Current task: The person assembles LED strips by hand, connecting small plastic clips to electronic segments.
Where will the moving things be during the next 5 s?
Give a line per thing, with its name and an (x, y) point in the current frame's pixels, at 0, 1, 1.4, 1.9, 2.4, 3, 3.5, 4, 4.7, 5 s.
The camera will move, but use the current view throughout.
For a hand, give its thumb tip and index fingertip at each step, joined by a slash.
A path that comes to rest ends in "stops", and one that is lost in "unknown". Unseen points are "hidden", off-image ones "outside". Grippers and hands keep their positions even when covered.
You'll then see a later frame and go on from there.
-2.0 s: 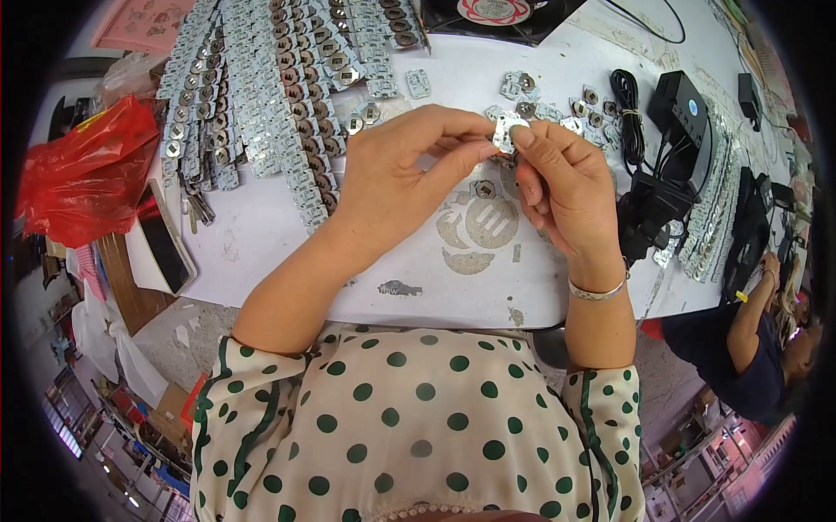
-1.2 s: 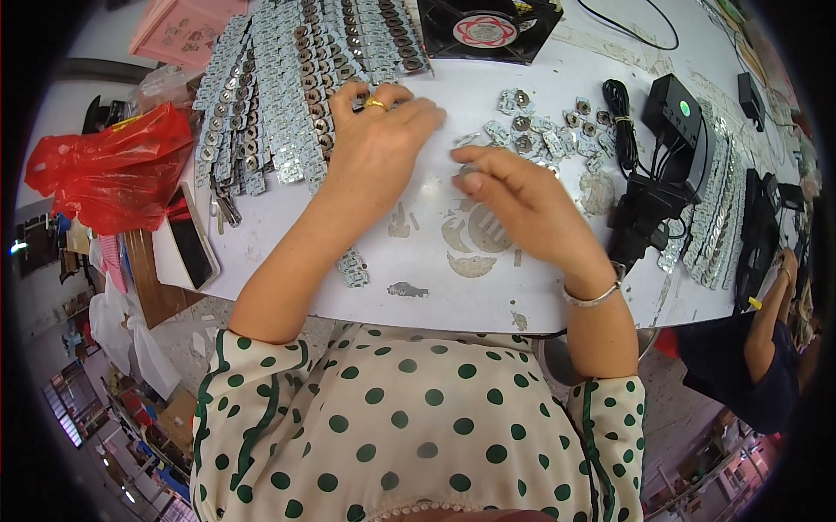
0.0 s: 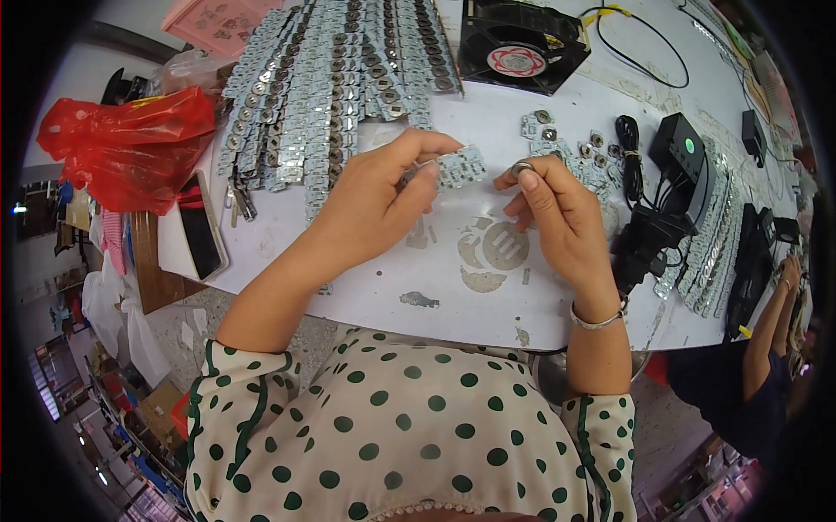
short strip of circuit boards: (448, 168) (485, 176) (480, 175) (485, 175) (491, 201) (481, 178) (491, 187) (507, 188) (495, 200) (500, 178)
small circuit board with coin cell: hidden hidden hidden hidden hidden hidden hidden hidden (525, 195) (525, 177)
left hand: (431, 179)/(445, 148) (490, 195)/(493, 174) (489, 185)/(498, 161) (490, 182)/(499, 163) (488, 197)/(491, 182) (490, 190)/(499, 165) (498, 196)/(507, 174) (493, 187)/(493, 170) (489, 192)/(493, 176) (490, 185)/(498, 160)
right hand: (524, 175)/(513, 185) (528, 177)/(521, 202) (531, 175)/(530, 202) (537, 177)/(539, 187) (520, 201)/(514, 215) (527, 178)/(524, 200) (536, 183)/(537, 202) (532, 198)/(527, 201) (533, 186)/(524, 215) (532, 176)/(527, 199)

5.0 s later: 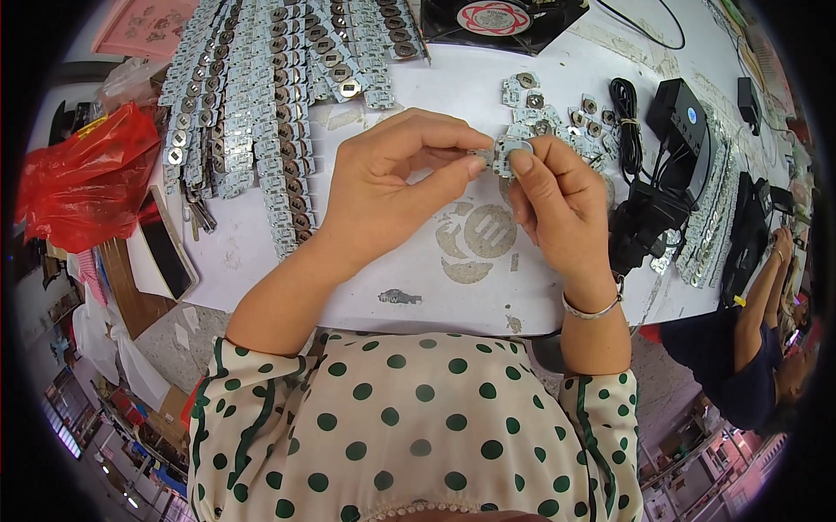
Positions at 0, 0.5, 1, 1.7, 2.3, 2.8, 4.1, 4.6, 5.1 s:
short strip of circuit boards: (481, 158) (487, 161) (493, 164) (500, 178) (503, 173) (507, 150) (509, 150) (507, 146) hidden
left hand: (470, 169)/(478, 138) (476, 175)/(485, 149) (476, 173)/(489, 141) (469, 179)/(489, 156) (475, 177)/(491, 154) (475, 175)/(486, 145) (478, 177)/(490, 138) (476, 172)/(484, 142) (493, 192)/(492, 114)
right hand: (519, 155)/(514, 181) (520, 156)/(516, 182) (519, 179)/(515, 179) (507, 169)/(515, 203) (511, 164)/(512, 192) (520, 150)/(510, 180) (528, 154)/(511, 176) (520, 149)/(506, 178) (593, 118)/(603, 132)

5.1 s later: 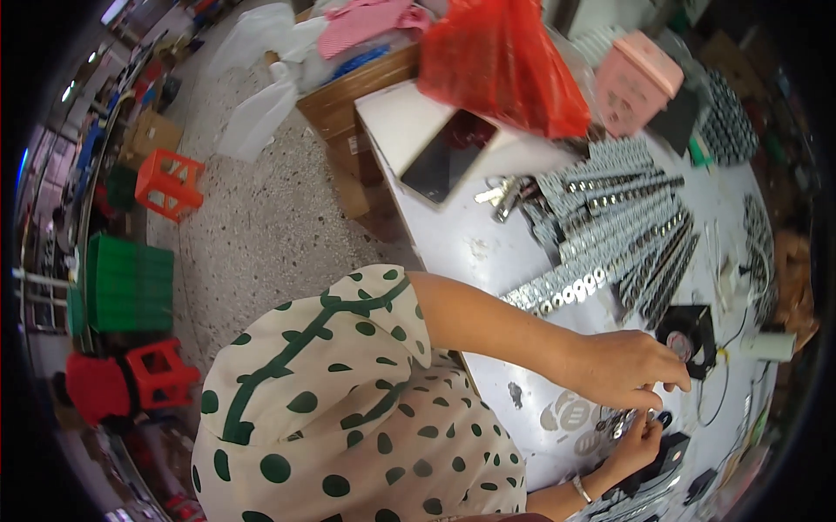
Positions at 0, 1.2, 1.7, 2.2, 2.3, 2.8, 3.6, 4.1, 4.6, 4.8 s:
long strip of circuit boards: hidden hidden (674, 288) (580, 316) (567, 316) (587, 354) (601, 363) (592, 364) (581, 307) (579, 307)
left hand: (649, 405)/(674, 387) (644, 321)/(655, 323) (635, 293)/(649, 299) (524, 255)/(537, 229) (512, 269)/(528, 246) (578, 352)/(603, 343) (604, 381)/(610, 372) (592, 382)/(593, 378) (607, 382)/(617, 380) (610, 379)/(619, 374)
right hand: (647, 414)/(641, 424) (580, 381)/(590, 380) (599, 412)/(607, 411) (609, 411)/(618, 407) (613, 406)/(622, 403) (620, 398)/(624, 398) (613, 402)/(601, 403) (600, 403)/(594, 399) (617, 397)/(606, 402) (617, 396)/(605, 402)

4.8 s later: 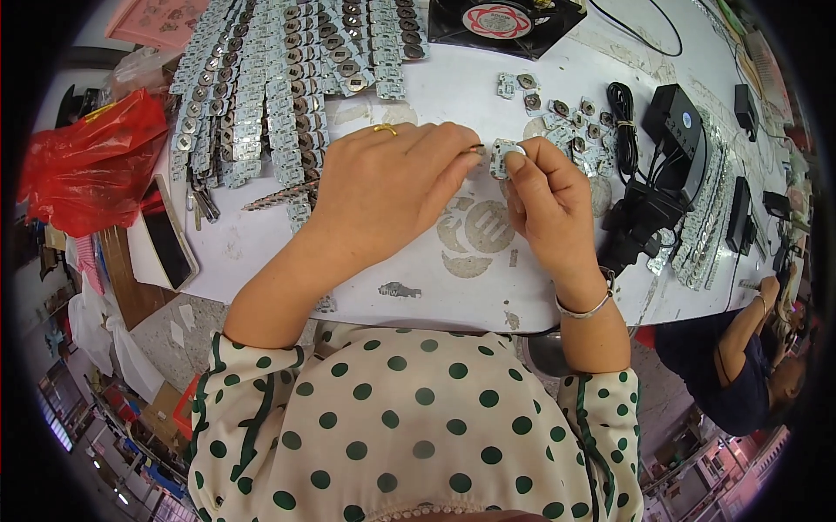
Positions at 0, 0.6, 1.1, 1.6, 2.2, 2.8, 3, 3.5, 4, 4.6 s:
long strip of circuit boards: (300, 191) (301, 186) (430, 184) (305, 189) (312, 192) (429, 183) (430, 188) (304, 191) (310, 193) (311, 195)
small circuit board with coin cell: (506, 159) (528, 152) hidden hidden hidden hidden hidden hidden hidden hidden
small circuit board with coin cell: hidden hidden hidden hidden hidden hidden hidden (498, 161) (501, 158) (543, 147)
left hand: (461, 165)/(462, 148) (455, 171)/(466, 147) (453, 194)/(444, 200) (464, 170)/(462, 161) (466, 176)/(464, 162) (452, 194)/(438, 186) (452, 204)/(441, 205) (463, 175)/(462, 163) (463, 166)/(462, 153) (437, 199)/(453, 178)
right hand: (506, 162)/(505, 181) (527, 159)/(540, 172) (493, 198)/(492, 216) (504, 164)/(503, 184) (512, 160)/(519, 180) (506, 192)/(497, 197) (491, 202)/(488, 217) (502, 163)/(501, 184) (504, 158)/(502, 184) (546, 154)/(559, 160)

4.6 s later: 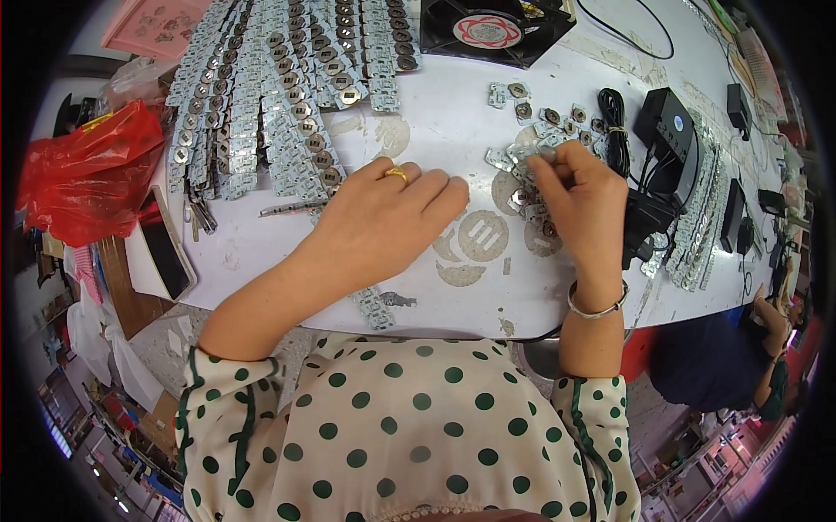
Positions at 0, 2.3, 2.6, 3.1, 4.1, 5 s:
long strip of circuit boards: (307, 206) (317, 207) (321, 202) (320, 215) (444, 178) (332, 206)
left hand: (431, 209)/(446, 188) (467, 173)/(469, 151) (465, 175)/(464, 156) (463, 188)/(471, 168) (461, 190)/(458, 178) (467, 180)/(472, 159)
right hand: (539, 162)/(551, 168) (516, 171)/(513, 187) (512, 168)/(513, 189) (517, 165)/(522, 181) (508, 170)/(504, 188) (512, 158)/(512, 180)

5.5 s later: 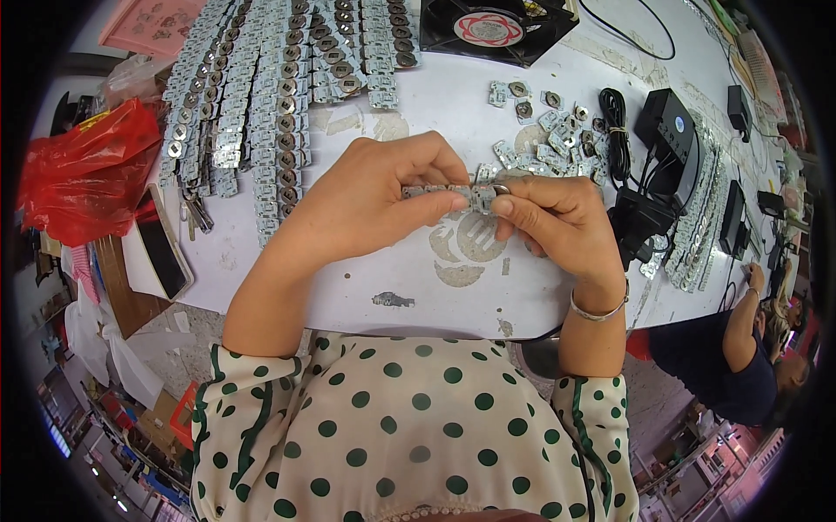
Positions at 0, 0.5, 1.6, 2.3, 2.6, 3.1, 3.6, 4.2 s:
long strip of circuit boards: (438, 193) (444, 208) (484, 165) (446, 192) (440, 172) (477, 168) (496, 163) (463, 192)
small circuit board with coin cell: hidden hidden hidden hidden (513, 166) (506, 164) (527, 154) hidden
left hand: (453, 199)/(451, 180) (449, 214)/(448, 200) (478, 172)/(468, 163) (455, 204)/(457, 179) (470, 185)/(471, 163) (463, 169)/(471, 150) (454, 185)/(469, 161) (461, 216)/(465, 186)
right hand: (498, 202)/(500, 208) (491, 207)/(487, 227) (512, 161)/(510, 189) (502, 201)/(507, 220) (513, 172)/(508, 199) (511, 165)/(510, 196) (525, 165)/(532, 169) (505, 181)/(502, 213)

